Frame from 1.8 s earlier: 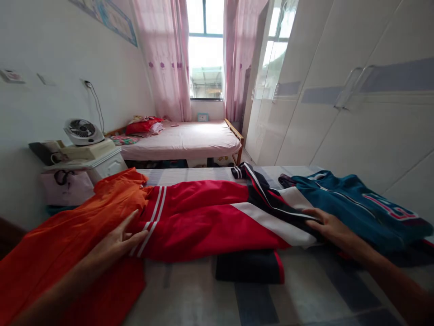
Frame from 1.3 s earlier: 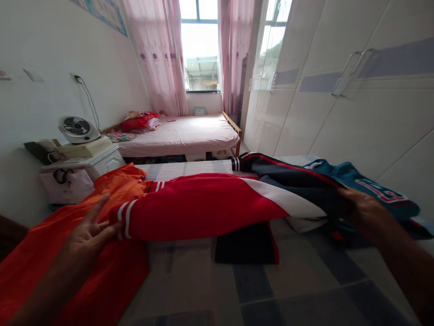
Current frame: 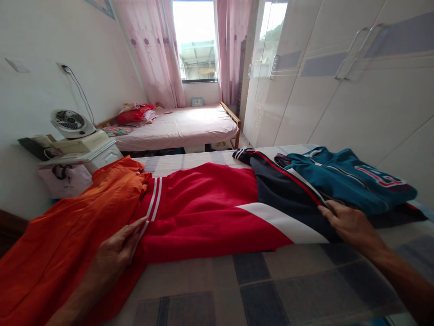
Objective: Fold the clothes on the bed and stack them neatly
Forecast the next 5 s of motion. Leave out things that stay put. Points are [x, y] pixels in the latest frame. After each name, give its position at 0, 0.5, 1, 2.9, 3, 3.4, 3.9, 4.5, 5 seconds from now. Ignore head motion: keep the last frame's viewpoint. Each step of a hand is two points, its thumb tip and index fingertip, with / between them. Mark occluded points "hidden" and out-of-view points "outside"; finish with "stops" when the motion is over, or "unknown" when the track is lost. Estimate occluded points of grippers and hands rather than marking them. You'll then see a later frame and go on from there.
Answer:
left hand: [139, 230]/[143, 217] [171, 249]/[175, 225] [206, 187]/[207, 181] [161, 209]/[170, 192] [157, 221]/[170, 210] [148, 242]/[164, 232] [175, 237]/[179, 219] [175, 175]/[176, 172] [171, 173]/[175, 171]
right hand: [321, 205]/[322, 209] [256, 220]/[248, 203] [273, 211]/[271, 218] unknown

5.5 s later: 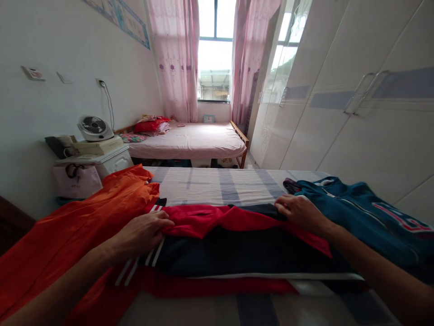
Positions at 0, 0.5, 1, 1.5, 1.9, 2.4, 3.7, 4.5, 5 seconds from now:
red, white and navy zip jacket: [237, 243] [236, 244] [232, 242] [232, 240] [231, 243] [233, 236] [248, 224] [243, 240] [242, 250]
left hand: [167, 224]/[177, 222] [193, 223]/[191, 210] [192, 222]/[189, 209] [191, 222]/[189, 210] [191, 223]/[189, 211] [191, 222]/[189, 210] [249, 165]/[250, 168] [243, 220]/[245, 219] [174, 247]/[184, 230]
right hand: [277, 205]/[273, 209] [228, 203]/[238, 207] [254, 189]/[252, 191] [248, 190]/[247, 192] [256, 197]/[249, 195] unknown

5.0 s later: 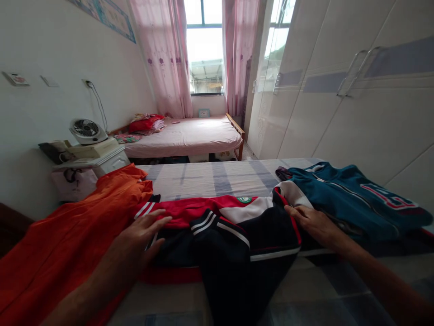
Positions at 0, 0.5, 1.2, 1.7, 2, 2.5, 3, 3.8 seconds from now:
red, white and navy zip jacket: [231, 237] [226, 229] [227, 230] [230, 231] [230, 231] [234, 233] [223, 233] [227, 229]
left hand: [164, 239]/[174, 223] [160, 203]/[168, 196] [161, 213]/[173, 204] [165, 221]/[169, 207] [174, 219]/[177, 206] [210, 215]/[217, 203] [168, 214]/[170, 203] [170, 222]/[171, 208]

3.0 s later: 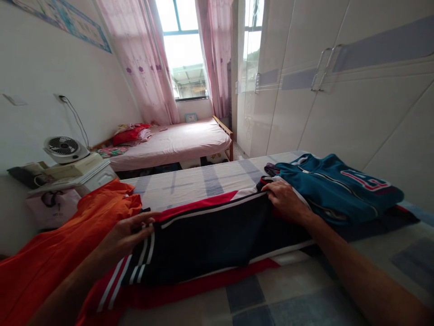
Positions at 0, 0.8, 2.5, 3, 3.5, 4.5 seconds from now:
red, white and navy zip jacket: [217, 238] [222, 234] [208, 238] [163, 257] [173, 253] [219, 245]
left hand: [156, 228]/[160, 216] [161, 236]/[162, 221] [226, 200]/[240, 198] outside/[110, 325] [141, 271]/[143, 259] [196, 233]/[197, 216]
right hand: [267, 193]/[260, 191] [226, 208]/[224, 196] [251, 184]/[248, 192] [164, 207]/[166, 197] unknown

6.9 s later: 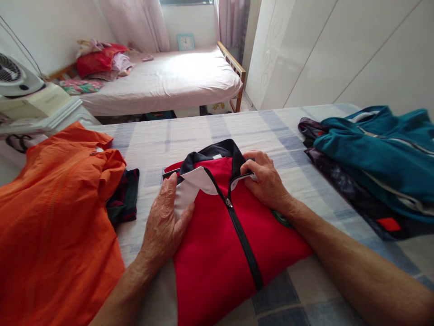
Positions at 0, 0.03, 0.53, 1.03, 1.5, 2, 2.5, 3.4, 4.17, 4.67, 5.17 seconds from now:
red, white and navy zip jacket: [234, 226] [234, 226] [235, 224] [237, 219] [236, 216] [235, 220] [234, 218] [234, 216] [233, 222] stops
left hand: [192, 203]/[177, 174] [192, 203]/[178, 175] [191, 203]/[182, 176] [189, 202]/[180, 178] [190, 201]/[180, 177] [174, 164]/[179, 154] [175, 152]/[180, 149] [156, 167]/[160, 164] [186, 194]/[195, 177] [187, 200]/[185, 205] [186, 200]/[179, 183]
right hand: [249, 177]/[240, 174] [249, 176]/[241, 175] [254, 171]/[242, 177] [236, 145]/[239, 143] [240, 142]/[238, 144] [238, 142]/[234, 136] unknown

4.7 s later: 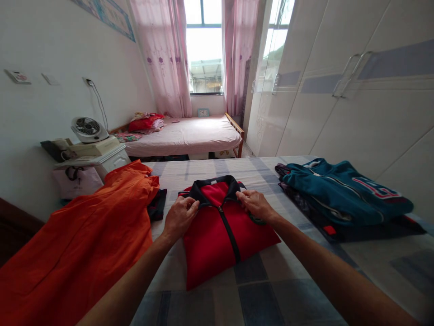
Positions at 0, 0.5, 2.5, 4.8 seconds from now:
red, white and navy zip jacket: [227, 227] [226, 228] [246, 222] [345, 192]
left hand: [199, 204]/[198, 208] [198, 206]/[196, 195] [223, 204]/[225, 199] [224, 222]/[227, 219]
right hand: [237, 196]/[241, 204] [231, 198]/[237, 192] [279, 196]/[274, 189] [414, 195]/outside

